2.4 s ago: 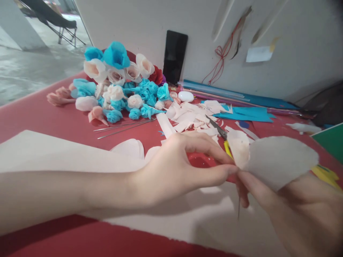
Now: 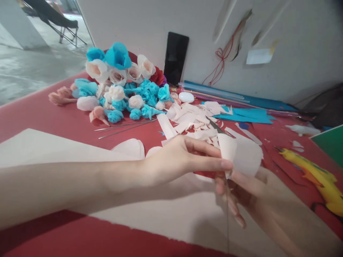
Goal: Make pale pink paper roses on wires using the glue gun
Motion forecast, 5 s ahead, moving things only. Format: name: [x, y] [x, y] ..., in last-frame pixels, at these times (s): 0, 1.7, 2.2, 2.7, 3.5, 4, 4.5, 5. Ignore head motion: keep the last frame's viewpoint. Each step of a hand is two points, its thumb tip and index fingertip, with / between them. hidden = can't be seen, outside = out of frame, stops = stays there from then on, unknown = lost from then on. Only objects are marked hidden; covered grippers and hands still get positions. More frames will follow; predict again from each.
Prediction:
pale pink paper rose on wire: [236, 153] [238, 149] [239, 151] [229, 140] [232, 149] [232, 153] stops
left hand: [240, 168]/[234, 186] [240, 157]/[228, 165] [244, 166]/[238, 168] [234, 148]/[216, 156] [232, 163]/[226, 166] [239, 168]/[228, 169] [236, 166]/[227, 166] [237, 166]/[227, 164]

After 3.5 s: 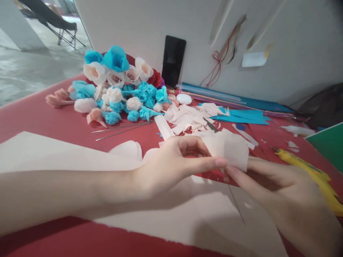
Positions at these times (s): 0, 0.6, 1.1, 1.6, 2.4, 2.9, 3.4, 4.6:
pale pink paper rose on wire: [227, 150] [227, 154] [228, 154] [229, 152] [229, 151] [229, 152] [227, 150] [221, 143]
left hand: [227, 164]/[221, 167] [233, 169]/[223, 170] [231, 167]/[222, 167] [231, 167]/[222, 165] [227, 165]/[217, 166] [227, 166]/[219, 166] [223, 164]/[216, 167] [222, 155]/[211, 160]
right hand: [223, 166]/[242, 192] [226, 170]/[226, 179] [223, 173]/[217, 164] [225, 167]/[221, 166] [225, 167]/[221, 169] unknown

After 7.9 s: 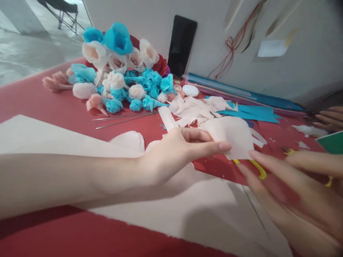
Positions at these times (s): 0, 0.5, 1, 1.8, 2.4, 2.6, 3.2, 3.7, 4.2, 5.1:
pale pink paper rose on wire: hidden [229, 146] [235, 145] [230, 143] [230, 144] [230, 144] [230, 145] [229, 149] [230, 152] [236, 153]

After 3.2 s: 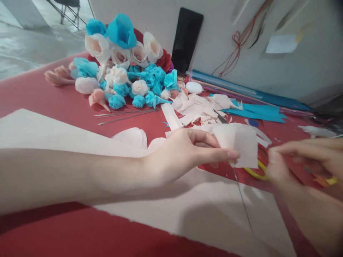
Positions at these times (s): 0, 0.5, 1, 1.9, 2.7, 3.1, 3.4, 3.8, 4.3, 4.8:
pale pink paper rose on wire: [236, 143] [235, 148] [236, 151] [243, 152] [238, 156] [240, 152] [236, 155] [226, 163] [223, 165] [223, 166]
left hand: [243, 155]/[223, 162] [251, 162]/[233, 163] [258, 170]/[236, 162] [258, 166]/[249, 169] [260, 186]/[249, 180] [251, 171]/[263, 165] [258, 176]/[256, 158] [242, 175]/[241, 160] [238, 174]/[237, 165] [239, 175]/[237, 166]

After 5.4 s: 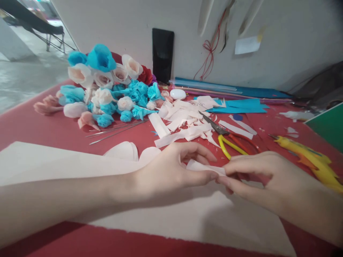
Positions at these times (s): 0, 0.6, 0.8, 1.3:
left hand: [218, 176]/[215, 167] [215, 176]/[215, 179] [215, 174]/[213, 179] [215, 175]/[210, 177]
right hand: [222, 176]/[223, 191] [218, 178]/[228, 193] [219, 179]/[225, 195] [219, 176]/[216, 186]

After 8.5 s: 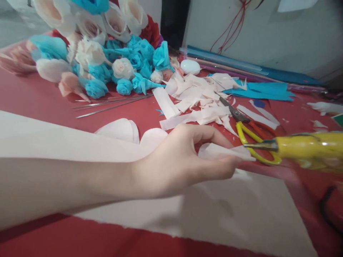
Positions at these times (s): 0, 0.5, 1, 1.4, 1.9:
left hand: [239, 161]/[230, 167] [236, 159]/[223, 161] [240, 163]/[229, 165] [244, 169]/[234, 165] [243, 172]/[234, 166]

